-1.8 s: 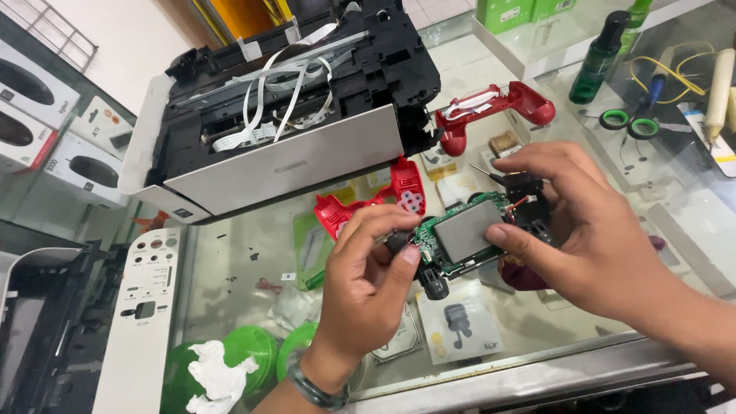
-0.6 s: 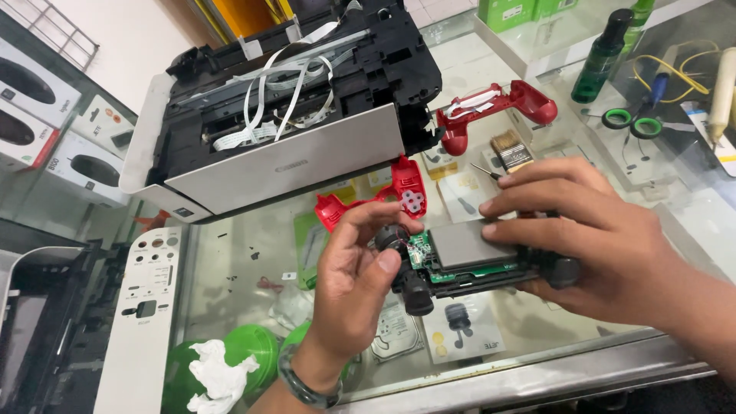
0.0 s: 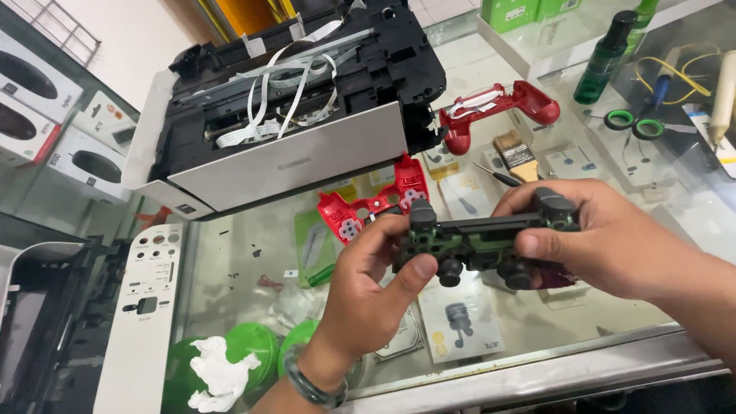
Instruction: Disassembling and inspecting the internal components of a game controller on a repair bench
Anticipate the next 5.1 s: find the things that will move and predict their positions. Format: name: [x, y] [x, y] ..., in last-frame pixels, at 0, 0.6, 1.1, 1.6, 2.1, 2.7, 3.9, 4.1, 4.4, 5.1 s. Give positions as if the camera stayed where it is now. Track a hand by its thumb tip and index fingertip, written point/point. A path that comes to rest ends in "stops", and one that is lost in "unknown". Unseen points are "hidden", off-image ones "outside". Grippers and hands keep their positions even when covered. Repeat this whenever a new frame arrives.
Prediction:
game controller circuit board assembly with battery: [481, 239] [467, 230] [446, 224] [430, 232] [452, 247] [459, 242] [454, 274] stops
left hand: [429, 257]/[426, 236] [411, 243]/[416, 229] [405, 234]/[427, 219] [409, 238]/[436, 214] [441, 263]/[451, 227] [448, 268]/[438, 202] [463, 330]/[435, 238] [456, 324]/[428, 236] [459, 325]/[430, 238] [467, 333]/[433, 235]
right hand: [517, 240]/[501, 233] [525, 202]/[497, 209] [479, 271]/[479, 230] [478, 348]/[453, 252] [475, 280]/[465, 217] [466, 274]/[478, 221] [476, 302]/[466, 243] [475, 300]/[470, 234] [478, 297]/[470, 240] [477, 303]/[467, 240]

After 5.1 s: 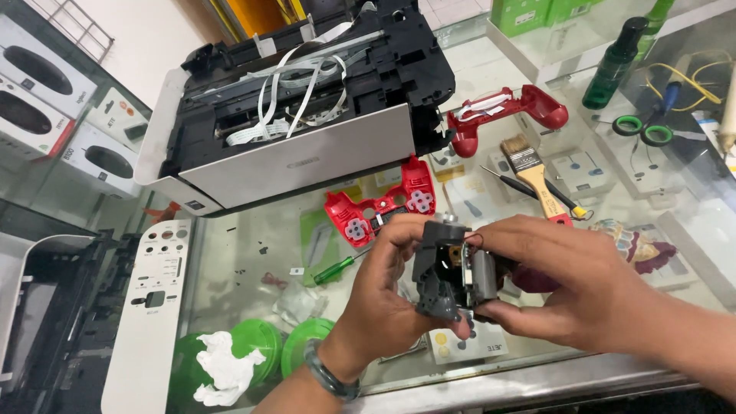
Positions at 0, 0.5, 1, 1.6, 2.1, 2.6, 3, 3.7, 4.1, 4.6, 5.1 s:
game controller circuit board assembly with battery: [455, 273] [467, 242] [461, 243] [464, 242] [453, 249] [466, 228] [475, 229] [464, 241] [460, 240] [449, 237] [448, 246]
left hand: [474, 333]/[441, 236] [463, 272]/[457, 217] [458, 274]/[446, 216] [465, 276]/[462, 223] [456, 272]/[436, 199] [458, 264]/[447, 222] [460, 272]/[455, 215] [465, 276]/[448, 220] [463, 269]/[453, 226] [452, 252]/[436, 198] [448, 254]/[444, 219]
right hand: [482, 305]/[474, 242] [482, 275]/[472, 222] [479, 284]/[469, 227] [470, 285]/[469, 230] [460, 287]/[462, 229] [468, 268]/[482, 214] [475, 258]/[482, 203] [478, 247]/[482, 221] [472, 248]/[481, 245] [495, 226]/[483, 233] [464, 279]/[479, 250]

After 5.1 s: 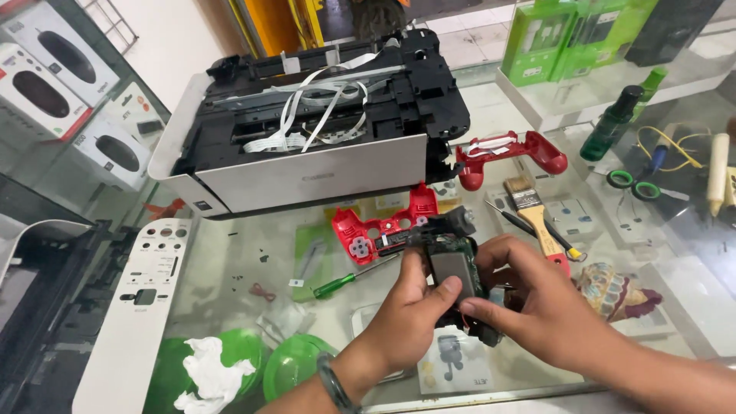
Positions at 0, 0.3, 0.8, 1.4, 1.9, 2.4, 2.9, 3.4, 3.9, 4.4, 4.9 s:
game controller circuit board assembly with battery: [453, 270] [464, 289] [464, 299] [451, 299] [453, 318] [464, 283] [462, 265] [452, 265] [303, 187] [321, 192] [320, 196]
left hand: [454, 278]/[450, 244] [457, 291]/[462, 252] [457, 317]/[463, 249] [461, 323]/[460, 276] [464, 332]/[452, 303] [472, 305]/[457, 269] [466, 278]/[451, 244] [461, 275]/[443, 244] [296, 187]/[292, 182] [327, 198]/[308, 176] [309, 191]/[296, 169]
right hand: [465, 304]/[481, 277] [510, 289]/[487, 286] [495, 328]/[487, 302] [484, 333]/[485, 302] [499, 342]/[496, 322] [486, 308]/[491, 279] [480, 281]/[481, 271] [473, 292]/[468, 268] [549, 198]/[538, 191] [462, 271]/[454, 269] [402, 206]/[428, 218]

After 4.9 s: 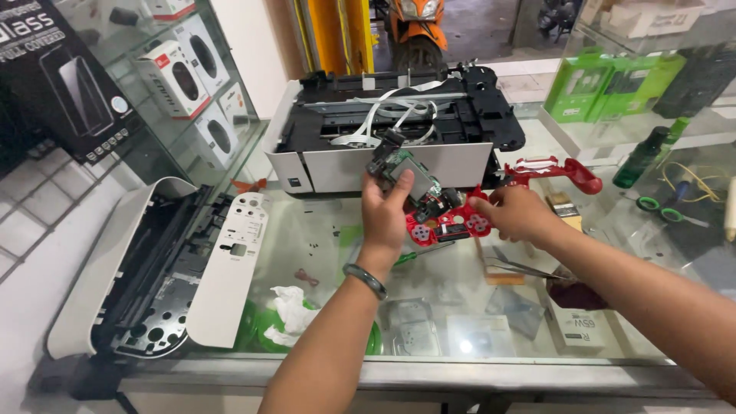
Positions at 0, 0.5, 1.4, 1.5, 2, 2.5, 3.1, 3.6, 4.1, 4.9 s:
game controller circuit board assembly with battery: [413, 178] [436, 181] [478, 229] [478, 230] [481, 240] [495, 249] [476, 223] [472, 215] [495, 227] [502, 241]
red controller front shell with button pads: [450, 224] [531, 166] [538, 170] [536, 185] [463, 211] stops
wooden paintbrush with red tip: [566, 213] [566, 213] [566, 213] [566, 213] [566, 213] [577, 213] [560, 198] [587, 201] stops
maroon patterned cloth: [578, 291] [578, 291] [578, 291] [578, 291] [578, 291] [578, 291] [578, 291] [581, 295] [542, 222] [514, 232]
left hand: [407, 172]/[394, 156] [435, 178]/[427, 164] [477, 214]/[481, 203] [477, 214]/[482, 201] [480, 225]/[485, 217] [489, 243]/[495, 218] [472, 228]/[472, 207] [469, 220]/[463, 195] [494, 234]/[486, 211] [499, 246]/[491, 219]
right hand: [469, 199]/[487, 214] [585, 183]/[572, 161] [579, 176]/[563, 178] [580, 179]/[566, 183] [587, 182]/[575, 169] [581, 226]/[588, 215] [574, 214]/[546, 193] [607, 327]/[586, 292] [539, 225]/[541, 210] [537, 234]/[512, 222]

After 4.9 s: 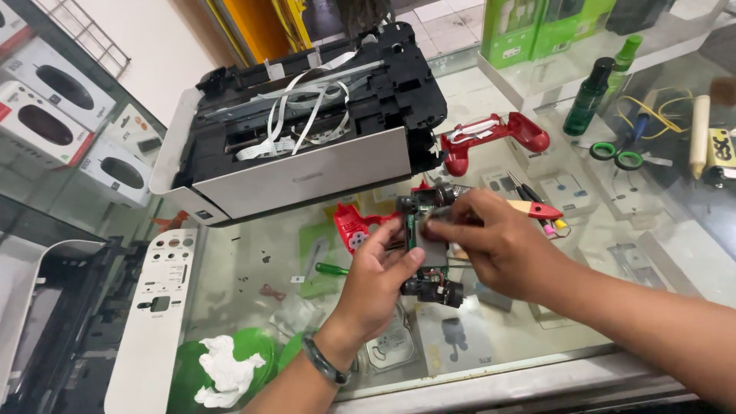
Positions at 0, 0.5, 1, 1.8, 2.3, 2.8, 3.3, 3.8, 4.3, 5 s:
game controller circuit board assembly with battery: [428, 244] [417, 249] [418, 237] [431, 234] [447, 225] [445, 224] [455, 230] [445, 234] stops
maroon patterned cloth: [443, 228] [439, 239] [432, 256] [448, 279] [454, 274] [463, 266] [464, 282] [470, 283] [466, 275] [470, 277]
left hand: [422, 253]/[415, 218] [412, 235]/[409, 219] [418, 244]/[404, 222] [422, 241]/[419, 225] [420, 247]/[421, 214] [450, 268]/[421, 208] [443, 268]/[427, 217] [437, 269]/[423, 215] stops
right hand: [460, 233]/[426, 227] [451, 260]/[408, 255] [446, 247]/[451, 228] [436, 258]/[461, 242] [440, 250]/[440, 234] [446, 229]/[448, 230] [440, 261]/[433, 228] [447, 253]/[438, 210] [450, 234]/[436, 223] [450, 238]/[439, 227]

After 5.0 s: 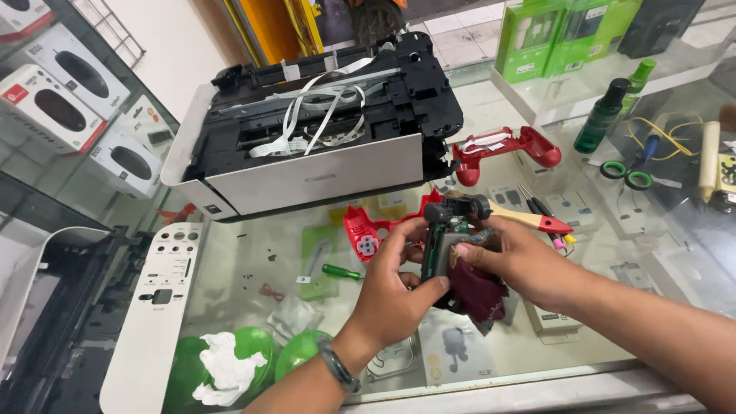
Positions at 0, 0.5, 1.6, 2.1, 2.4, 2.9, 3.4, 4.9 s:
game controller circuit board assembly with battery: [452, 239] [457, 240] [444, 236] [443, 242] [438, 242] [447, 232] [447, 233] [472, 238]
maroon patterned cloth: [478, 286] [476, 294] [461, 297] [463, 298] [462, 297] [480, 285] [478, 297] [476, 286]
left hand: [443, 279]/[432, 223] [451, 282]/[438, 227] [436, 256]/[427, 221] [440, 256]/[430, 230] [442, 260]/[432, 236] [448, 243]/[447, 221] [448, 245]/[448, 215] [457, 259]/[454, 240]
right hand: [458, 247]/[447, 235] [444, 269]/[439, 229] [451, 250]/[439, 221] [448, 260]/[441, 221] [449, 252]/[438, 222] [461, 236]/[458, 188] [458, 246]/[459, 192] [469, 248]/[468, 191]

